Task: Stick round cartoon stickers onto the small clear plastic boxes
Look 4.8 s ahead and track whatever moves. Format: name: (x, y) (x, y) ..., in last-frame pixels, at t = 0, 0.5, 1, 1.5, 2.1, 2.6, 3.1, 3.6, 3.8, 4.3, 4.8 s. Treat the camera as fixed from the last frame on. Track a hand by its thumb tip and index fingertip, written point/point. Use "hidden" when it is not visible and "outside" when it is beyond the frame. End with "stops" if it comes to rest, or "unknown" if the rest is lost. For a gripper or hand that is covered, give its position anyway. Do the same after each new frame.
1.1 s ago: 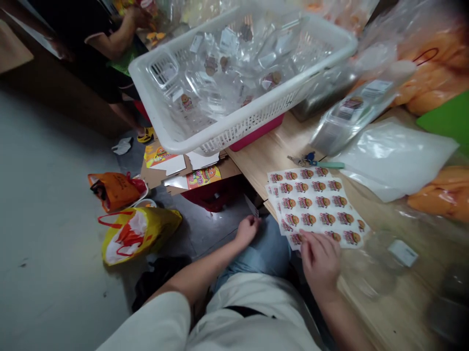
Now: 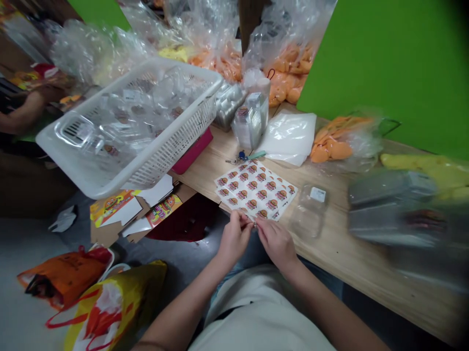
small clear plastic box: (310, 211) (310, 211) (310, 211) (315, 208) (312, 207) (316, 197) (307, 204) (305, 204) (332, 215) (402, 210) (423, 207)
small clear plastic box: hidden hidden hidden hidden hidden hidden hidden hidden (323, 194) (311, 196) (305, 214)
round cartoon sticker: (250, 220) (249, 219) (278, 215) (318, 216) (311, 216) (315, 202) (308, 222) (306, 223) (327, 236) (377, 228) (427, 220)
left hand: (252, 225)/(246, 222) (250, 222)/(244, 220) (275, 217)/(273, 210) (305, 229)/(310, 206) (303, 227)/(312, 218) (296, 216)/(295, 212) (304, 210)/(301, 215) (300, 212)/(299, 218) (325, 221)/(327, 226) (312, 219)/(325, 209) (230, 204)/(228, 201)
right hand: (261, 228)/(254, 222) (256, 220)/(252, 218) (291, 235)/(288, 220) (327, 217)/(330, 209) (318, 219)/(323, 209) (339, 220)/(353, 207) (330, 227)/(330, 209) (344, 225)/(358, 204) (348, 250)/(353, 219) (392, 234)/(388, 207) (271, 221)/(264, 206)

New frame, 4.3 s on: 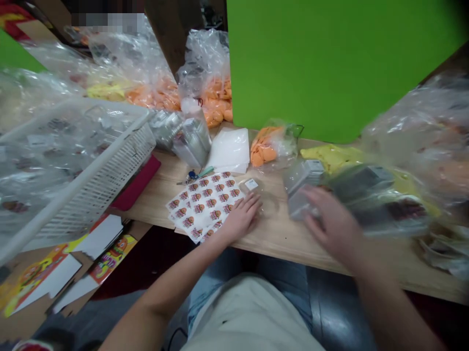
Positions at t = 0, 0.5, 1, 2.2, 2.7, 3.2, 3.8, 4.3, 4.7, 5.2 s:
cartoon sticker sheets: (206, 204) (206, 208) (199, 212) (209, 207) (209, 207) (209, 207) (209, 207) (209, 207) (209, 206) (211, 202)
small clear plastic box: (309, 190) (320, 185) (320, 185) (320, 185) (320, 185) (320, 185) (320, 185) (320, 185) hidden hidden
small clear plastic box: (253, 198) (253, 215) (253, 215) (253, 215) (257, 213) (256, 213) (255, 213) (253, 215) (328, 185) (319, 185)
round cartoon sticker: (293, 210) (322, 194) (322, 194) (322, 194) (322, 194) (322, 194) (322, 194) (322, 194) hidden hidden
round cartoon sticker: hidden hidden hidden (239, 230) (258, 222) (255, 223) (254, 221) (253, 225) (326, 200) (322, 193)
left hand: (256, 217)/(263, 206) (182, 228)/(180, 225) (184, 235)/(184, 241) (239, 234)/(236, 224) (256, 237)/(252, 206) (250, 237)/(248, 209) (248, 233)/(254, 227) (242, 223)/(245, 218) (223, 211)/(218, 206) (199, 216)/(190, 209)
right hand: (296, 212)/(288, 192) (222, 231)/(214, 219) (205, 244)/(195, 237) (245, 238)/(249, 217) (260, 218)/(260, 203) (256, 218)/(258, 204) (262, 221)/(262, 205) (252, 234)/(255, 209) (319, 212)/(311, 190) (210, 235)/(204, 218)

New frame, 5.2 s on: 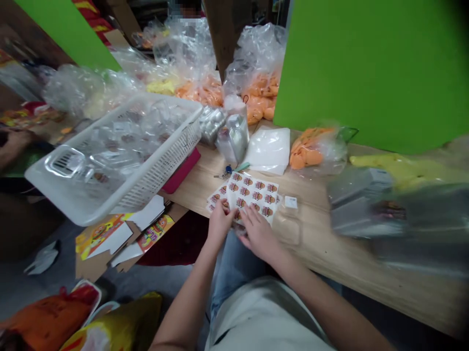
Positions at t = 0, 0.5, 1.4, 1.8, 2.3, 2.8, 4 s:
small clear plastic box: (289, 220) (289, 220) (289, 220) (289, 220) (297, 217) stops
round cartoon sticker: hidden hidden (268, 215) (312, 220) (301, 228) (294, 228) (297, 230)
left hand: (237, 209)/(228, 200) (233, 215)/(234, 210) (267, 211)/(266, 208) (269, 225)/(269, 206) (293, 243)/(294, 213) (290, 242)/(294, 225) (286, 225)/(284, 218)
right hand: (248, 229)/(244, 212) (246, 225)/(239, 210) (280, 229)/(275, 213) (317, 219)/(319, 210) (307, 223)/(305, 211) (301, 224)/(300, 211) (298, 241)/(312, 214)

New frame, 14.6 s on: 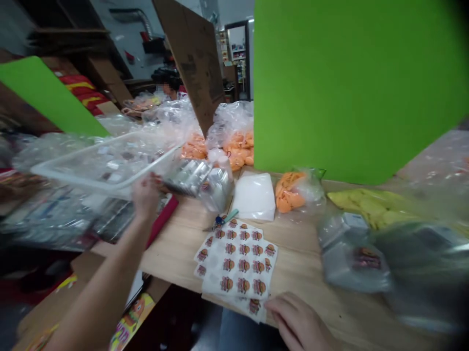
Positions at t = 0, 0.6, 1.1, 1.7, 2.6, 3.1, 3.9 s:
cartoon sticker sheets: (237, 265) (240, 266) (249, 268) (270, 286) (232, 275) (245, 266) (250, 256)
right hand: (281, 319)/(264, 314) (344, 333)/(328, 324) (261, 255)/(265, 239) (280, 259)/(277, 257) (251, 273)/(251, 260) (259, 268)/(258, 256) (264, 259)/(262, 248)

